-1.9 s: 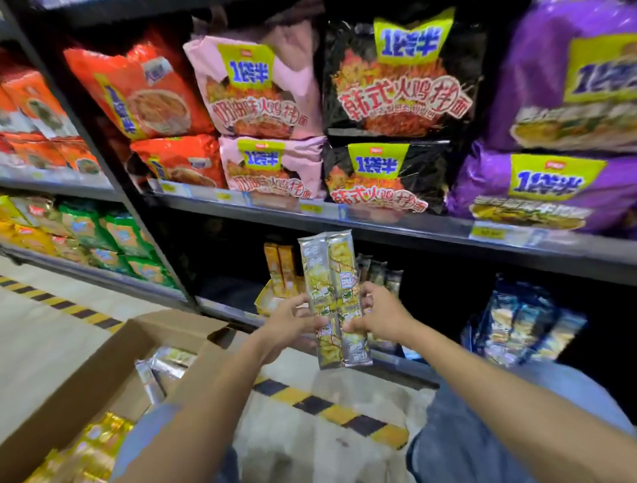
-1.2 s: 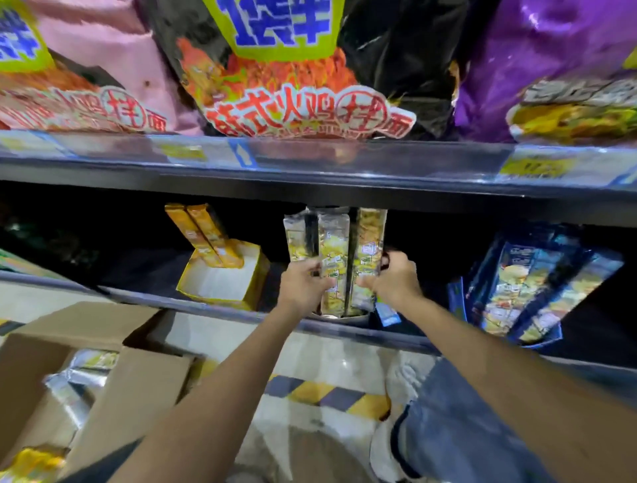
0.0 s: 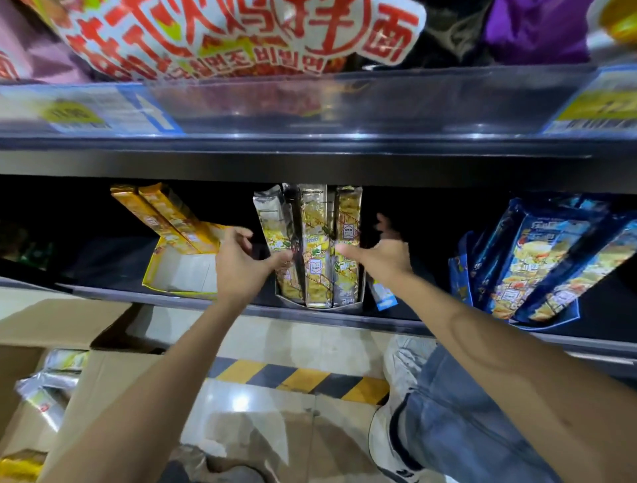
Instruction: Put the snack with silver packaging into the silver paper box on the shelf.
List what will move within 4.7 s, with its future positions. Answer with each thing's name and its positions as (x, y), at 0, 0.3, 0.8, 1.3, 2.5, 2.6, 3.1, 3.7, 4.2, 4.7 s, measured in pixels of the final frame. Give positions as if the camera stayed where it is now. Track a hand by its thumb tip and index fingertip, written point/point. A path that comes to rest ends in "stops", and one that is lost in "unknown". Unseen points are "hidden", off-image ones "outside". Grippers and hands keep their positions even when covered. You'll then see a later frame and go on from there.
silver snack pack: (317, 247) (314, 245) (318, 244) (307, 242) (305, 239) (305, 239) (308, 246) (273, 273) stops
silver snack pack: (347, 246) (347, 245) (345, 246) (338, 245) (335, 244) (337, 245) (342, 242) (326, 245) stops
left hand: (290, 250)/(255, 239) (315, 266)/(289, 249) (323, 266)/(286, 239) (317, 269)/(284, 249) (318, 274)/(278, 262) (319, 275)/(277, 265) (324, 279)/(282, 266) (282, 291)/(241, 228) outside outside
right hand: (335, 241)/(378, 215) (308, 248)/(336, 234) (320, 256)/(365, 222) (314, 260)/(355, 189) (320, 268)/(362, 210) (322, 264)/(361, 208) (331, 260)/(359, 221) (311, 273)/(337, 244) (11, 410)/outside outside

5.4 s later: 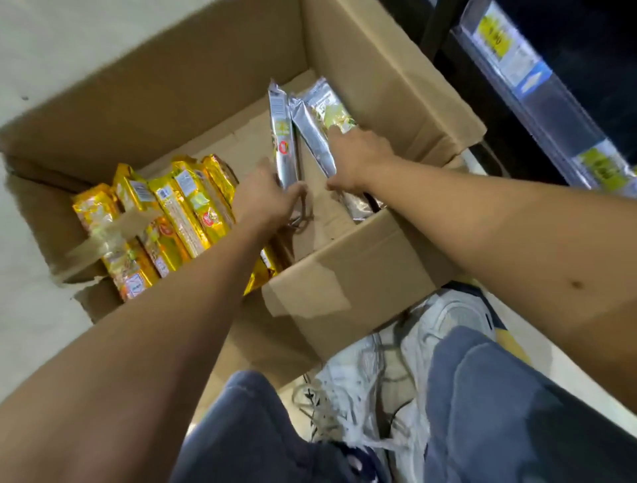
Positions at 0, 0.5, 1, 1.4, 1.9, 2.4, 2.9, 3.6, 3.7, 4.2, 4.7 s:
silver snack pack: (284, 149) (274, 156) (269, 162) (262, 114) hidden hidden hidden outside outside outside outside
silver snack pack: (320, 151) (320, 151) (301, 166) (296, 115) hidden hidden hidden hidden hidden outside outside
left hand: (304, 180)/(276, 171) (303, 183)/(275, 176) (297, 197)/(284, 182) (274, 132)/(272, 140) unknown
right hand: (324, 179)/(336, 138) (322, 193)/(334, 173) (311, 191)/(318, 174) (293, 153)/(302, 138) unknown

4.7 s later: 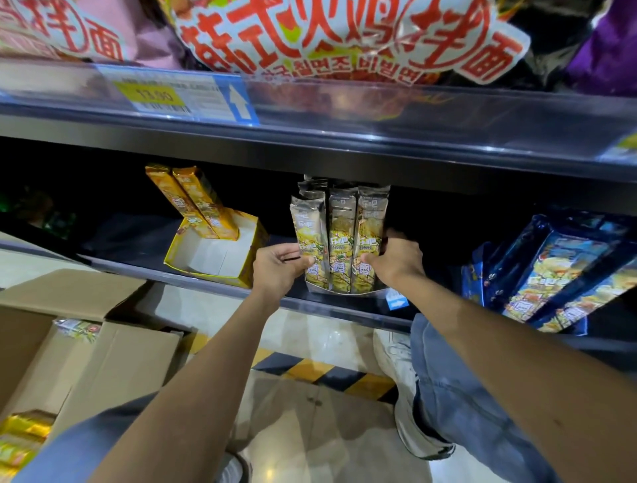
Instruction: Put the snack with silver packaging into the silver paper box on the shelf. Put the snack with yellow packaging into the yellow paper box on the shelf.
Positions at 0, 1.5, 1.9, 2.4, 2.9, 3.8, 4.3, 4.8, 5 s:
silver snack pack: (367, 246) hidden hidden hidden hidden hidden (364, 233) stops
silver snack pack: (78, 330) (78, 330) (78, 330) (90, 341) (81, 357) outside outside (146, 286) (180, 272)
yellow snack pack: outside outside outside outside outside outside outside outside (65, 257)
left hand: (311, 261)/(306, 256) outside outside (2, 467)/outside (2, 469)/outside outside outside (27, 317)/outside (101, 260)/(74, 246)
right hand: (358, 251)/(377, 246) outside (25, 390)/(27, 363) (97, 357)/(98, 327) (90, 365)/(83, 348) outside outside (139, 333)/(135, 274) (178, 312)/(170, 263)

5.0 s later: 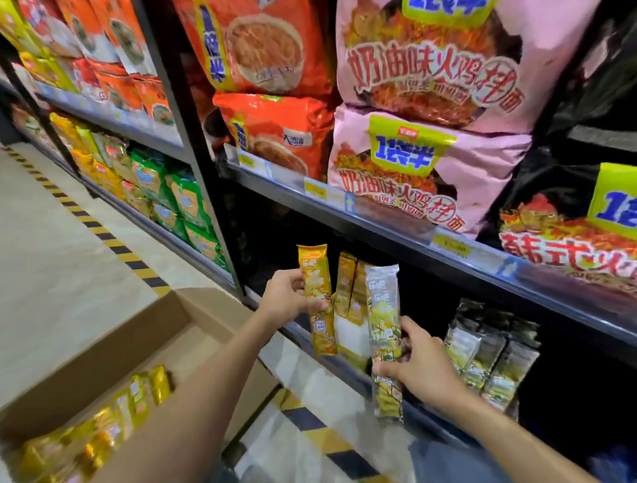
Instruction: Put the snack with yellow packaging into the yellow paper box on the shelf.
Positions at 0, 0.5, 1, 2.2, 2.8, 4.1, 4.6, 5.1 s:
silver snack pack: (385, 341) (380, 320) (380, 322) (389, 330) (523, 393) (477, 376) (481, 376) (488, 371)
yellow snack pack: (318, 299) (332, 290) (341, 291) stops
left hand: (327, 308)/(320, 293) (336, 299)/(330, 284) (345, 302)/(336, 286) (349, 316)/(341, 277) (439, 389)/(433, 352) (442, 394)/(428, 379) (459, 389)/(456, 370) (473, 380)/(444, 348)
right hand: (372, 368)/(378, 331) (363, 342)/(379, 320) (361, 341)/(377, 320) (376, 351)/(396, 332) (496, 410)/(522, 396) (462, 392)/(481, 383) (476, 391)/(491, 387) (481, 389)/(469, 377)

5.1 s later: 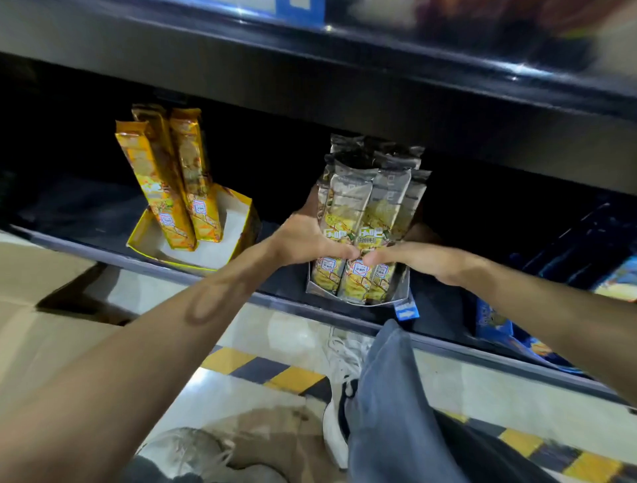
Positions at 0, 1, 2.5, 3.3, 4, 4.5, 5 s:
silver snack pack: (336, 231) (330, 241) (332, 253) (334, 251) (328, 261) stops
silver snack pack: (400, 231) (398, 240) (401, 248) (401, 245) (420, 266) stops
silver snack pack: (372, 236) (371, 238) (374, 251) (372, 257) (378, 282) stops
left hand: (357, 252)/(325, 220) (349, 275)/(310, 250) (358, 274)/(339, 222) (357, 278)/(342, 243) (342, 259)/(294, 176) (244, 332)/(173, 185) unknown
right hand: (364, 263)/(352, 250) (349, 263)/(388, 232) (356, 277)/(389, 253) (365, 275)/(373, 227) (373, 269)/(389, 262) (286, 359)/(314, 181) unknown

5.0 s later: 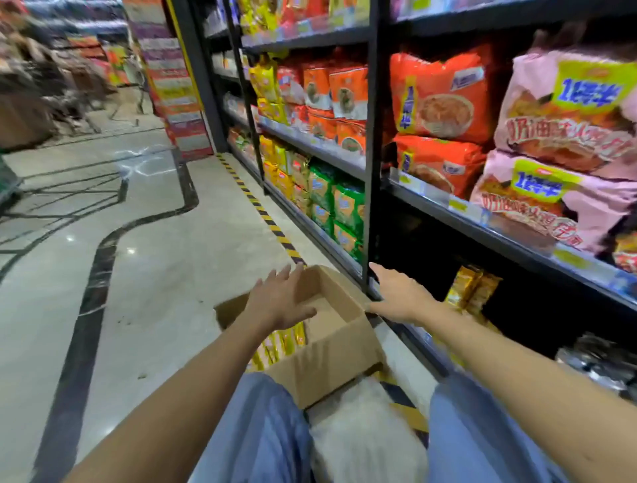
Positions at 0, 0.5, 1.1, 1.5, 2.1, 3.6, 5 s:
yellow snack pack: hidden hidden (257, 344) (259, 346) (264, 292) (458, 294) (451, 306)
yellow snack pack: hidden hidden (277, 346) (272, 340) (289, 285) (517, 328) (466, 314)
left hand: (318, 306)/(301, 257) (258, 322)/(242, 292) (272, 349)/(253, 345) (264, 345)/(258, 346) (263, 299)/(268, 275) (462, 301)/(465, 288) (439, 316)/(442, 305)
right hand: (359, 301)/(369, 257) (277, 319)/(285, 300) (270, 348)/(283, 336) (265, 345)/(275, 332) (271, 291)/(282, 278) (493, 340)/(509, 338) (457, 322)/(471, 317)

